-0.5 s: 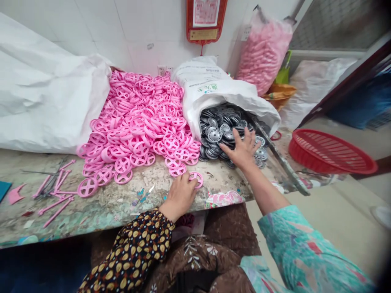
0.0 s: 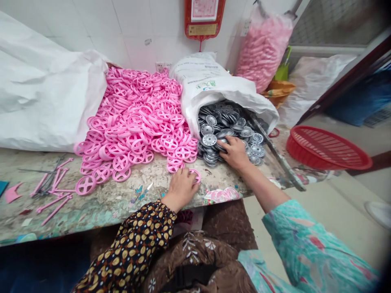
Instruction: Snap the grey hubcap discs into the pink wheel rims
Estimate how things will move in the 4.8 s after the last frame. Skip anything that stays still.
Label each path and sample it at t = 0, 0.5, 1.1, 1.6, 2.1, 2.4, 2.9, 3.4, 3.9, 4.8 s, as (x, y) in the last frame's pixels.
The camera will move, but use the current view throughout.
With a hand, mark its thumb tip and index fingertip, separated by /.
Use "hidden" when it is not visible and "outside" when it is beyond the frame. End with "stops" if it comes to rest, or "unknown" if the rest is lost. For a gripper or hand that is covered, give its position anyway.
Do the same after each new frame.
pink wheel rim: (194, 176) (178, 182) (170, 185) (169, 188) (173, 198) (172, 204) (168, 222) hidden hidden hidden
grey hubcap disc: hidden hidden hidden (204, 151) (174, 199) (172, 206) hidden hidden hidden hidden
left hand: (198, 183)/(196, 176) (181, 189)/(181, 182) (173, 191)/(168, 177) (169, 186)/(167, 183) (170, 193)/(170, 189) (171, 196)/(170, 196) (168, 224)/(168, 208) (156, 190)/(154, 185) (169, 167)/(167, 171) (164, 193)/(160, 186)
right hand: (221, 151)/(217, 141) (211, 173)/(207, 157) (195, 161)/(194, 152) (203, 149)/(202, 145) (175, 195)/(172, 184) (174, 198)/(172, 194) (177, 194)/(174, 193) (171, 196)/(170, 195) (192, 168)/(197, 161) (167, 201)/(157, 185)

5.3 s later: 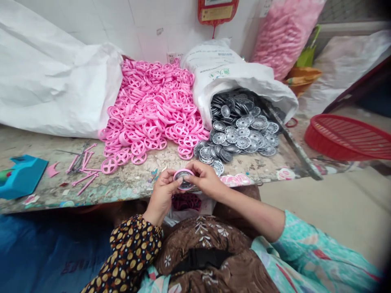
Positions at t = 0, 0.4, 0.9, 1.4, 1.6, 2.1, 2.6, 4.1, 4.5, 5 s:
pink wheel rim: (183, 177) (181, 178) (185, 199) hidden hidden hidden hidden hidden hidden hidden
grey hubcap disc: (184, 180) (181, 178) (185, 202) hidden hidden hidden hidden hidden hidden hidden
pink wheel rim: hidden hidden hidden hidden hidden (176, 168) (183, 173) hidden hidden hidden
grey hubcap disc: (216, 168) (216, 168) (216, 168) (215, 170) (214, 167) (224, 165) (201, 170) hidden hidden hidden
pink wheel rim: hidden hidden hidden hidden hidden hidden hidden hidden (176, 161) (171, 181)
grey hubcap disc: hidden hidden hidden hidden hidden hidden hidden (214, 163) (218, 159) (171, 178)
left hand: (184, 179)/(178, 175) (183, 180)/(182, 173) (184, 198)/(185, 193) (178, 164)/(182, 160) (179, 156)/(181, 150) (174, 173)/(168, 160) (186, 174)/(182, 168) (183, 150)/(180, 152) (170, 165)/(169, 161) (172, 186)/(166, 172)
right hand: (184, 177)/(185, 174) (185, 183)/(191, 180) (187, 200)/(182, 195) (212, 174)/(216, 164) (210, 169)/(213, 162) (226, 161)/(229, 157) (204, 166)/(203, 159) (216, 172)/(210, 167) (224, 158)/(222, 157) (175, 171)/(173, 169)

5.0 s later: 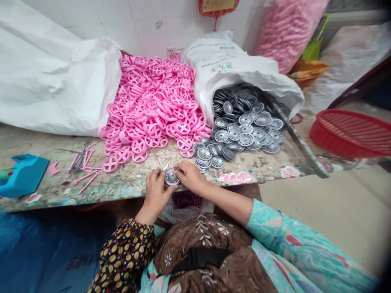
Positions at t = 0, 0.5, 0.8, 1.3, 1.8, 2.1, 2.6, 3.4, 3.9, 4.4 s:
pink wheel rim: (172, 180) (173, 179) (178, 184) (185, 203) hidden hidden hidden hidden hidden hidden
grey hubcap disc: (172, 177) (173, 183) (179, 188) hidden hidden hidden hidden hidden hidden hidden
pink wheel rim: hidden hidden hidden hidden hidden (170, 147) (175, 174) (177, 182) (177, 181) (179, 187)
grey hubcap disc: hidden hidden hidden hidden hidden (210, 148) (179, 167) (181, 171) (178, 183) (180, 189)
left hand: (174, 184)/(167, 171) (174, 187)/(168, 176) (177, 186)/(174, 182) (174, 192)/(175, 186) (183, 146)/(179, 147) (169, 146)/(166, 148) (167, 182)/(173, 179) (168, 173)/(174, 171) (175, 177)/(177, 175) (179, 181)/(180, 180)
right hand: (176, 170)/(174, 167) (177, 184)/(175, 177) (179, 187)/(177, 183) (189, 190)/(186, 185) (204, 158)/(201, 156) (207, 155)/(204, 152) (181, 162)/(183, 160) (185, 169)/(189, 169) (179, 180)/(179, 176) (180, 183)/(182, 181)

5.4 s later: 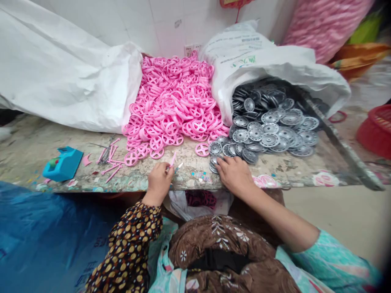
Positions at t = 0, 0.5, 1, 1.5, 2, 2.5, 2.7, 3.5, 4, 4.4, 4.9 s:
pink wheel rim: (131, 159) (130, 159) (131, 158) (191, 175) (199, 184) (205, 201) hidden hidden hidden hidden hidden
grey hubcap disc: (215, 164) (216, 162) (199, 173) (192, 174) (199, 186) hidden hidden hidden hidden hidden hidden
pink wheel rim: (203, 150) (203, 150) (203, 150) (203, 150) (203, 150) (203, 150) (201, 149) (191, 173) (177, 179) (185, 179) (189, 184)
grey hubcap disc: hidden hidden hidden hidden (218, 165) (218, 165) (218, 165) (218, 165) (195, 169) (187, 175) (188, 189)
left hand: (172, 166)/(170, 167) (134, 161)/(125, 156) (137, 161)/(128, 157) (188, 172)/(189, 170) (203, 188)/(199, 179) (190, 195)/(187, 185) (194, 190)/(192, 185) (185, 173)/(188, 173) (174, 181)/(173, 179) (182, 180)/(182, 176) (188, 184)/(186, 182)
right hand: (217, 165)/(218, 160) (215, 164)/(219, 159) (201, 180)/(196, 166) (196, 174)/(192, 168) (200, 180)/(194, 177) (202, 182)/(200, 178) (202, 156)/(200, 155) (211, 151)/(208, 150) (195, 172)/(192, 164) (191, 169)/(196, 169) (190, 183)/(189, 181)

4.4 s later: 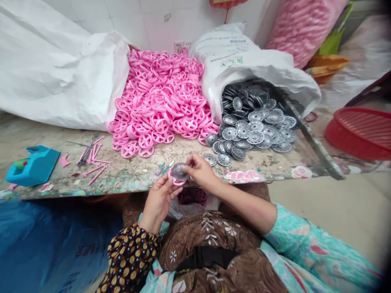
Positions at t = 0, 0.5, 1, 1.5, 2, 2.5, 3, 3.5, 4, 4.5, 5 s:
pink wheel rim: (177, 177) (181, 182) (177, 179) (186, 179) (181, 185) hidden hidden hidden hidden hidden hidden
grey hubcap disc: (180, 172) (181, 186) (177, 180) (188, 178) (181, 184) hidden hidden hidden hidden hidden hidden
pink wheel rim: hidden hidden hidden hidden hidden hidden (166, 164) (187, 171) (190, 182) hidden hidden
grey hubcap disc: (209, 160) (209, 160) (209, 160) (209, 160) (209, 160) (206, 161) (205, 164) (189, 170) (191, 183) hidden hidden
pink wheel rim: hidden hidden hidden hidden hidden hidden (148, 158) (148, 158) (148, 158) (149, 159) (172, 164)
left hand: (174, 178)/(173, 174) (180, 181)/(178, 180) (177, 180)/(179, 174) (184, 180)/(188, 176) (178, 186)/(177, 179) (146, 157)/(145, 153) (161, 164)/(159, 165) (183, 170)/(182, 167) (190, 180)/(184, 177) (155, 164)/(146, 154) (164, 163)/(165, 164)
right hand: (183, 167)/(188, 166) (182, 180)/(181, 179) (180, 181)/(185, 180) (183, 177)/(181, 177) (183, 185)/(187, 183) (207, 162)/(205, 156) (205, 165)/(203, 154) (188, 167)/(190, 162) (189, 177)/(190, 176) (200, 166)/(200, 160) (199, 161)/(201, 156)

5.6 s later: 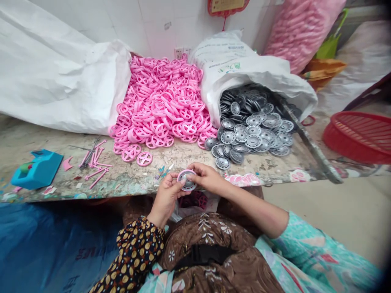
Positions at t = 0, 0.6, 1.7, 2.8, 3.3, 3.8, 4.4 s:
pink wheel rim: (187, 180) (190, 203) hidden hidden hidden hidden hidden
pink wheel rim: (144, 159) (144, 159) (182, 171) (185, 186) hidden hidden hidden
grey hubcap disc: hidden hidden (184, 164) (185, 188) hidden hidden hidden
pink wheel rim: hidden hidden (214, 136) (214, 136) (214, 132) (201, 144) (200, 146)
left hand: (185, 179)/(181, 177) (154, 171)/(154, 167) (185, 171)/(183, 162) (191, 193)/(187, 180) (133, 161)/(129, 156) (139, 159)/(133, 155) (139, 157)/(139, 156)
right hand: (186, 177)/(187, 175) (194, 185)/(191, 175) (186, 162)/(189, 164) (187, 185)/(185, 183) (198, 148)/(201, 139) (194, 155)/(191, 152) (196, 169)/(190, 165)

